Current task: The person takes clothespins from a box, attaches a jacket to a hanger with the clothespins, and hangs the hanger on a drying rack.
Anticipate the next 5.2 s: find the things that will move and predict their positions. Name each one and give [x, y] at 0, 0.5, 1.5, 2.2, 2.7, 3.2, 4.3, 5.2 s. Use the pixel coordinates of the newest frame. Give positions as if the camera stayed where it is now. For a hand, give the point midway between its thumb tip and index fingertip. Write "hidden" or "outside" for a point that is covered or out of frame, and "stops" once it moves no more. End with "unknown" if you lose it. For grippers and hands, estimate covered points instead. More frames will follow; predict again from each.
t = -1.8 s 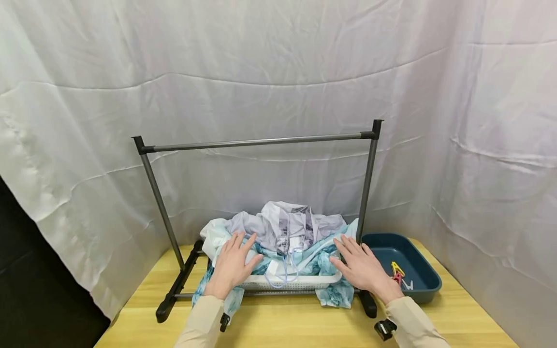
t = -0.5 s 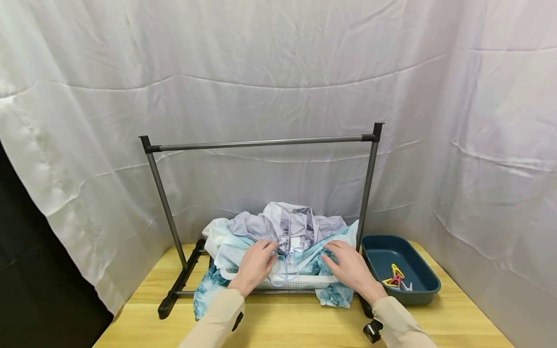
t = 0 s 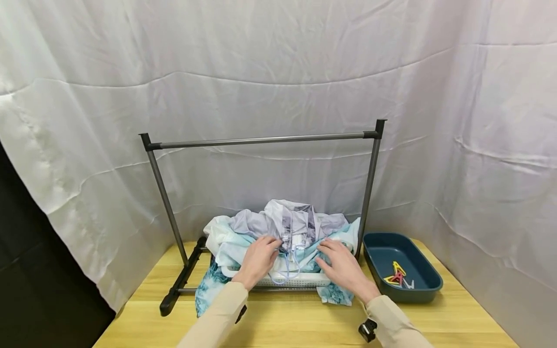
lavender jacket on a hanger: [291, 222] [291, 223] [288, 216] [283, 211] [283, 208] [286, 215] [283, 216] [284, 219]
left hand: [282, 246] [281, 247] [274, 221] [255, 207] [245, 207] [247, 214] [238, 215] [244, 219]
right hand: [318, 253] [310, 251] [313, 226] [322, 209] [322, 203] [327, 215] stops

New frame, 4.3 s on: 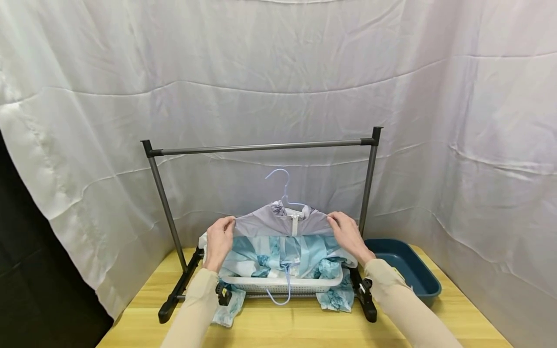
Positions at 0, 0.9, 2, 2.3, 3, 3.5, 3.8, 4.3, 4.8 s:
right hand: [329, 219] [326, 221] [327, 221] [327, 221] [328, 221] [338, 224] [341, 226] [343, 224] [365, 232]

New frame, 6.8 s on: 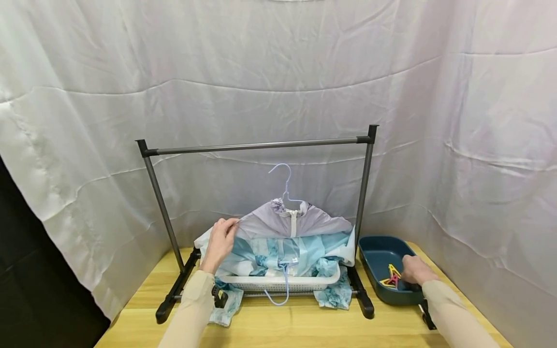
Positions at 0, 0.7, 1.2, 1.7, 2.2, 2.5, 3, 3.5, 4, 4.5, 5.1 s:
white clothespin: hidden hidden [376, 255] [369, 257] [353, 248] [346, 240] [324, 236] [310, 229] [295, 228] [281, 221] [274, 214]
right hand: [407, 274] [390, 263] [379, 257] [365, 248] [351, 239] [346, 232] [325, 229] [311, 225] [296, 223] [283, 220] [274, 214]

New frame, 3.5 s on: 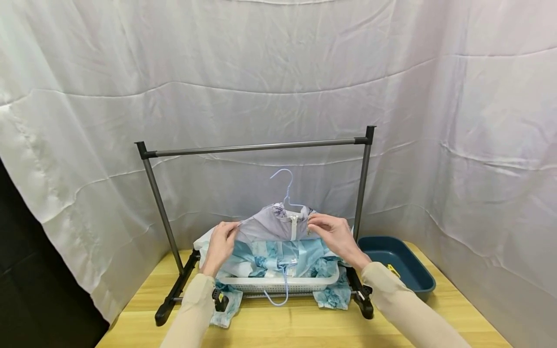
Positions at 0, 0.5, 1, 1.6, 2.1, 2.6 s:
white clothespin: [309, 230] [295, 229] [281, 223] [273, 215] [264, 210] [258, 207]
right hand: [310, 226] [295, 224] [282, 222] [274, 216] [264, 208] [258, 202]

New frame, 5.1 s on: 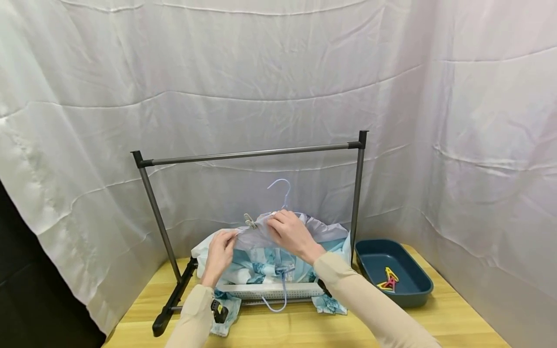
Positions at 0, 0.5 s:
right hand: [269, 226] [282, 234]

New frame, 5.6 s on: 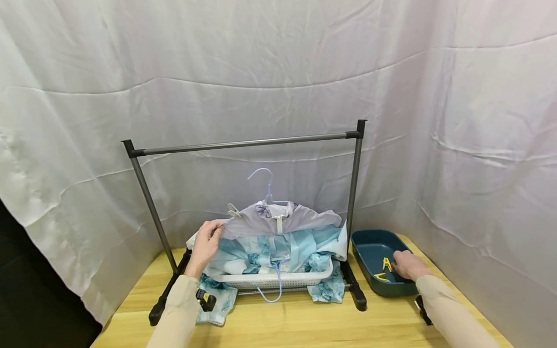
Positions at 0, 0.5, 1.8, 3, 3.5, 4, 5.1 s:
red clothespin: hidden [392, 264] [364, 238] [332, 220] [324, 211] [317, 208] [311, 210]
right hand: [396, 265] [393, 264] [366, 237] [338, 218] [331, 211] [325, 205] [316, 206]

